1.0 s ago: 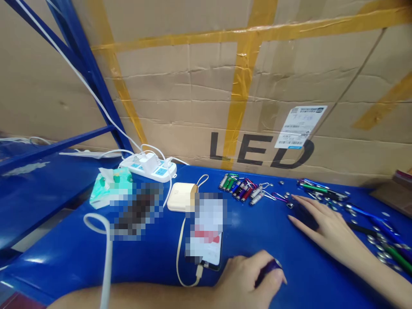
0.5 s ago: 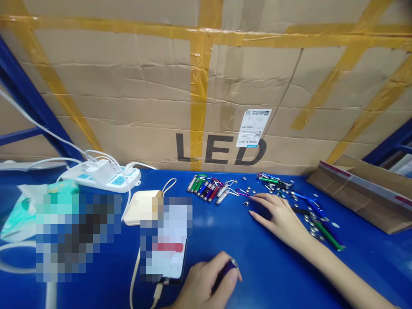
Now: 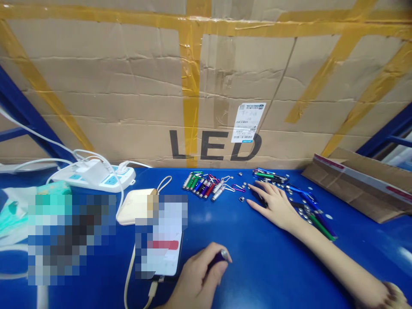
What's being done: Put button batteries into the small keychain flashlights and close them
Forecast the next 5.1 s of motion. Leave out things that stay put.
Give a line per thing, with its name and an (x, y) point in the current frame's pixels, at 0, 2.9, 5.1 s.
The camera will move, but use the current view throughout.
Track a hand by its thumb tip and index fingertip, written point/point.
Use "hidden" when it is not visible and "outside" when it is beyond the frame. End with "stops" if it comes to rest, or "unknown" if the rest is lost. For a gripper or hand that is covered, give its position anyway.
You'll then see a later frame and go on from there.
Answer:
small flashlight end cap: (241, 199) (241, 215) hidden
right hand: (248, 199)/(248, 186) (238, 220)/(237, 212) unknown

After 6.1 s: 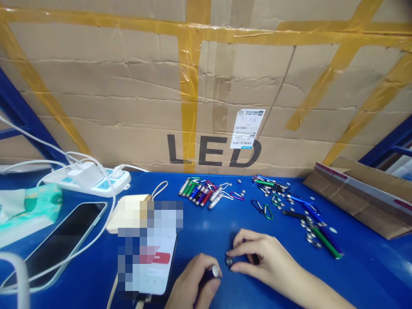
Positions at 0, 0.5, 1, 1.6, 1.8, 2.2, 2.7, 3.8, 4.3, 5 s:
blue-purple keychain flashlight: hidden (214, 281) (213, 277) (217, 279) (219, 283) (220, 287) outside (219, 290) (219, 299) (216, 292)
small flashlight end cap: (229, 261) (229, 262) (232, 259) (231, 278) (234, 284) (234, 287) (238, 308) (228, 282) (232, 291) (227, 282)
right hand: (230, 270)/(225, 258) (227, 264)/(238, 274) (235, 265)/(246, 278) (237, 280)/(238, 287) (241, 286)/(240, 292) (241, 292)/(233, 295) (238, 306)/outside (231, 264)/(239, 295) (250, 219)/(248, 218) (263, 215)/(262, 202)

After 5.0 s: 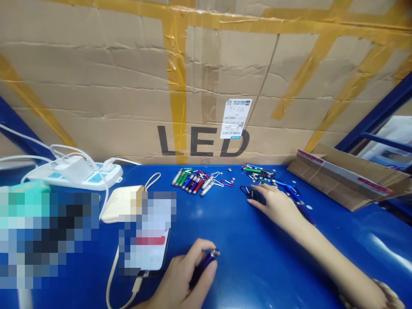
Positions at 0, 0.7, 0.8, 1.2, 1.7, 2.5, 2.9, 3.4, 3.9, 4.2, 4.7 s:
blue-purple keychain flashlight: (206, 261) (208, 264) (208, 264) (210, 267) (210, 272) (188, 250) (194, 257) (196, 261) (193, 256) (194, 256) (195, 260)
small flashlight end cap: (216, 252) (215, 255) (215, 255) (217, 256) (222, 261) (193, 234) (202, 244) (203, 250) (200, 245) (200, 245) (201, 253)
purple carabiner clip: (227, 183) (227, 183) (227, 183) (227, 183) (231, 188) (230, 210) (219, 258) (218, 257) (215, 252) (215, 253) (215, 257)
left hand: (213, 259)/(219, 259) (215, 260)/(220, 262) (215, 260)/(220, 262) (216, 264)/(220, 264) (218, 269)/(223, 271) (209, 242)/(197, 255) (213, 242)/(207, 266) (211, 247)/(208, 270) (206, 244)/(196, 267) (206, 243)/(196, 266) (207, 248)/(199, 271)
right hand: (250, 198)/(250, 187) (288, 173)/(281, 169) (286, 173)/(280, 169) (282, 171)/(273, 167) (234, 195)/(233, 191) (230, 201)/(231, 216) (214, 244)/(222, 267) (208, 248)/(208, 249) (214, 263)/(205, 258) (215, 264)/(210, 265) (214, 263)/(220, 278)

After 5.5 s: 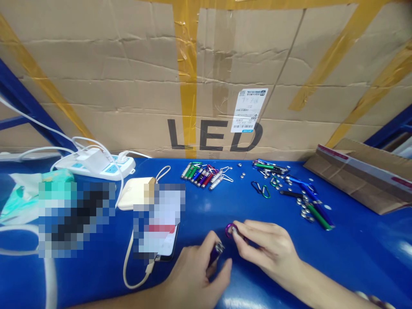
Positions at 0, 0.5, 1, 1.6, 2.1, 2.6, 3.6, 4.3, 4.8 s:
blue-purple keychain flashlight: (215, 253) (211, 254) (208, 239) (230, 198) (222, 190) stops
small flashlight end cap: (220, 247) (217, 247) (213, 225) (237, 194) (228, 187) (227, 183) stops
purple carabiner clip: (230, 231) (223, 240) (227, 224) (243, 191) (237, 187) (235, 183) stops
black keychain flashlight: (291, 194) (291, 194) (291, 194) (291, 194) (291, 194) (288, 193) (284, 191) (226, 232) (218, 231)
left hand: (225, 260)/(216, 264) (223, 252)/(212, 267) (220, 244)/(219, 236) (213, 247)/(220, 241) (210, 249)/(219, 249) (213, 244)/(217, 248) (217, 243)/(220, 249) (221, 232)/(224, 235) (215, 227)/(214, 245)
right hand: (234, 235)/(227, 237) (227, 249)/(219, 242) (224, 226)/(216, 230) (244, 191)/(238, 190) (228, 212)/(227, 205) (255, 188)/(260, 173) (275, 187)/(274, 188) (233, 244)/(228, 239) (280, 185)/(278, 182)

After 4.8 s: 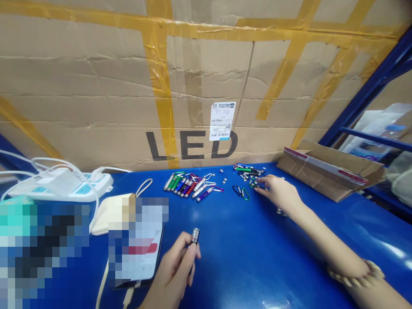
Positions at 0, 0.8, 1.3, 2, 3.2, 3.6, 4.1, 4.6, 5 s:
black keychain flashlight: (193, 243) (191, 252) (181, 261) (190, 261) (197, 254) (194, 253) (192, 256) (194, 262) (192, 261)
silver button battery: hidden (251, 188) (244, 194) (203, 251) hidden hidden hidden hidden hidden
silver button battery: hidden hidden hidden hidden hidden (259, 192) (250, 196) (210, 239) (206, 249)
left hand: (196, 238)/(197, 258) (201, 247)/(204, 250) (196, 244)/(195, 262) (200, 254)/(202, 270) (203, 254)/(207, 258) (203, 248)/(206, 250) (204, 248)/(206, 253) (206, 252)/(215, 256) (204, 251)/(216, 257)
right hand: (256, 187)/(255, 184) (251, 188)/(253, 190) (245, 192)/(245, 195) (214, 256)/(204, 256) (241, 196)/(235, 191) (261, 188)/(262, 188) (252, 195)/(253, 199) (214, 239)/(210, 239) (215, 254)/(205, 258)

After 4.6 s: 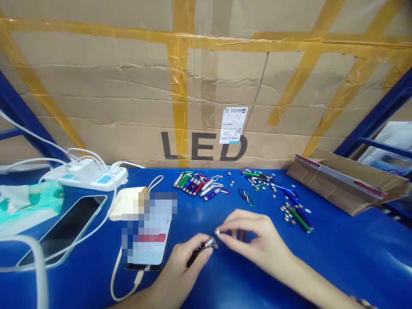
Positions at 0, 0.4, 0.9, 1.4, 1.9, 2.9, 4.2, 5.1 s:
black keychain flashlight: (202, 249) (201, 249) (201, 247) (202, 247) (201, 247) (200, 246) (199, 241) (198, 241)
silver button battery: (218, 232) (213, 242) hidden hidden hidden hidden hidden hidden
silver button battery: hidden hidden hidden hidden hidden (237, 195) (208, 237) hidden
left hand: (213, 245)/(220, 251) (211, 244)/(221, 251) (209, 241)/(215, 253) (209, 240)/(215, 254) (208, 239)/(214, 253) (208, 239)/(215, 252) (207, 238)/(204, 257) (206, 236)/(208, 241)
right hand: (221, 232)/(217, 233) (221, 247)/(211, 250) (224, 222)/(217, 212) (228, 197)/(230, 184) (235, 192)/(233, 188) (234, 194)/(237, 196) (215, 247)/(207, 242) (260, 186)/(259, 185)

